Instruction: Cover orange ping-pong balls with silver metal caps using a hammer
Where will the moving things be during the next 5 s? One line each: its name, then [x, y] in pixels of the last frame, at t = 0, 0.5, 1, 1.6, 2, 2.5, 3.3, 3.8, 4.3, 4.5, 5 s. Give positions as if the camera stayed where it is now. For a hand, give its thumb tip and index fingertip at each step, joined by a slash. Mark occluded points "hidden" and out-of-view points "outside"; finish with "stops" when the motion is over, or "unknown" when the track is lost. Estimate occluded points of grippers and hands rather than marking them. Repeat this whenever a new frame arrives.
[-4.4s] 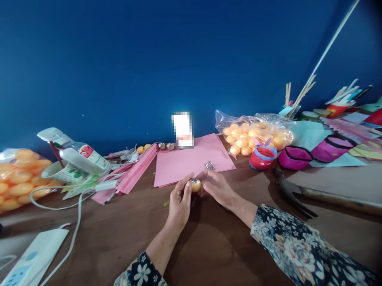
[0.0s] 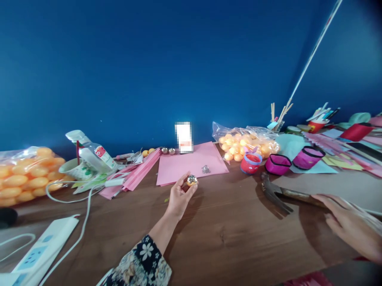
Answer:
orange ball with silver caps: [192, 180] [193, 181] [196, 185] [197, 185] [198, 185] [198, 187] stops
left hand: [196, 185]/[190, 172] [197, 185]/[192, 173] [201, 189]/[197, 178] [203, 192]/[201, 182] [203, 192]/[199, 179] [203, 193]/[199, 178] [205, 195]/[199, 181] [204, 195]/[200, 180] [204, 194]/[200, 181] [203, 192]/[199, 181] [204, 193]/[201, 184]

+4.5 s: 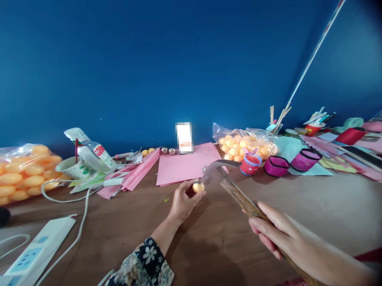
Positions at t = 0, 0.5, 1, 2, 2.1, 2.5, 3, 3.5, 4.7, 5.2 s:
orange ball with silver caps: [198, 187] [198, 188] [198, 188] [194, 182] [193, 182] [194, 182] [195, 183] [196, 182] [195, 183] [190, 180]
claw hammer with wooden handle: [247, 206] [246, 210] [240, 210] [249, 204] [249, 204] [247, 207] [270, 216] [300, 215] [305, 203] [302, 202]
left hand: [204, 192]/[199, 181] [205, 193]/[202, 184] [206, 195]/[201, 182] [196, 184]/[195, 177] [194, 182]/[196, 178] [193, 182]/[197, 180] [196, 183]/[196, 178] [197, 183]/[197, 178] [196, 183]/[196, 178] [190, 180]/[192, 177]
right hand: [254, 218]/[253, 227] [254, 224]/[252, 229] [248, 221]/[248, 228] [251, 213]/[251, 224] [251, 213]/[251, 224] [247, 216]/[247, 226] [281, 227]/[276, 216] [312, 223]/[307, 214] [306, 208]/[300, 197] [223, 182]/[217, 176]

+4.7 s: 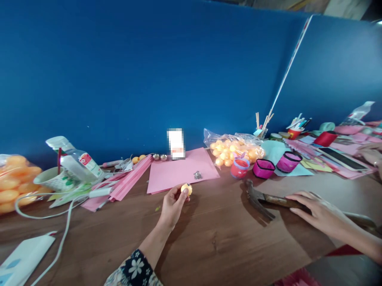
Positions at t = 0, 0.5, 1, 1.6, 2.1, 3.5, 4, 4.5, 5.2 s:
left hand: [187, 189]/[188, 184] [181, 187]/[183, 183] [180, 186]/[183, 183] [184, 188]/[180, 178] [185, 189]/[182, 179] [184, 189]/[183, 180] [183, 189]/[181, 179] stops
right hand: [291, 208]/[285, 197] [213, 188]/[208, 181] [204, 176]/[202, 177] [203, 175]/[200, 177] [204, 173]/[202, 176] [204, 174]/[202, 174] [206, 173]/[203, 172] [193, 181]/[193, 182] [190, 184]/[189, 188]

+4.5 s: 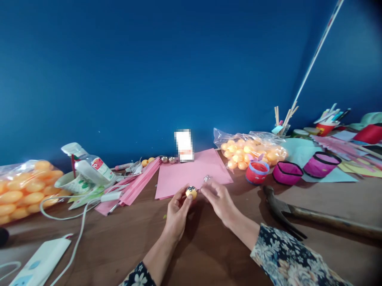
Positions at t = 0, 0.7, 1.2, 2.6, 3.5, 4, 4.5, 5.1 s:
right hand: [203, 188]/[202, 189] [198, 192]/[198, 196] [198, 192]/[199, 195] [197, 193]/[198, 197] stops

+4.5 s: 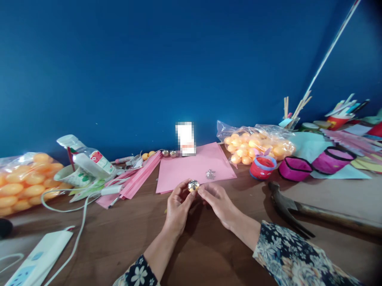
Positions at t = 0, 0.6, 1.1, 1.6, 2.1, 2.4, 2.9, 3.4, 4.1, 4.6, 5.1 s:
right hand: [199, 189]/[199, 195] [198, 188]/[200, 195] [199, 189]/[201, 196] [199, 189]/[201, 196] [198, 190]/[201, 197] [199, 190]/[201, 196] [199, 190]/[201, 191] [201, 188]/[202, 187] [200, 189]/[200, 190] [198, 190]/[198, 192] [199, 189]/[199, 193]

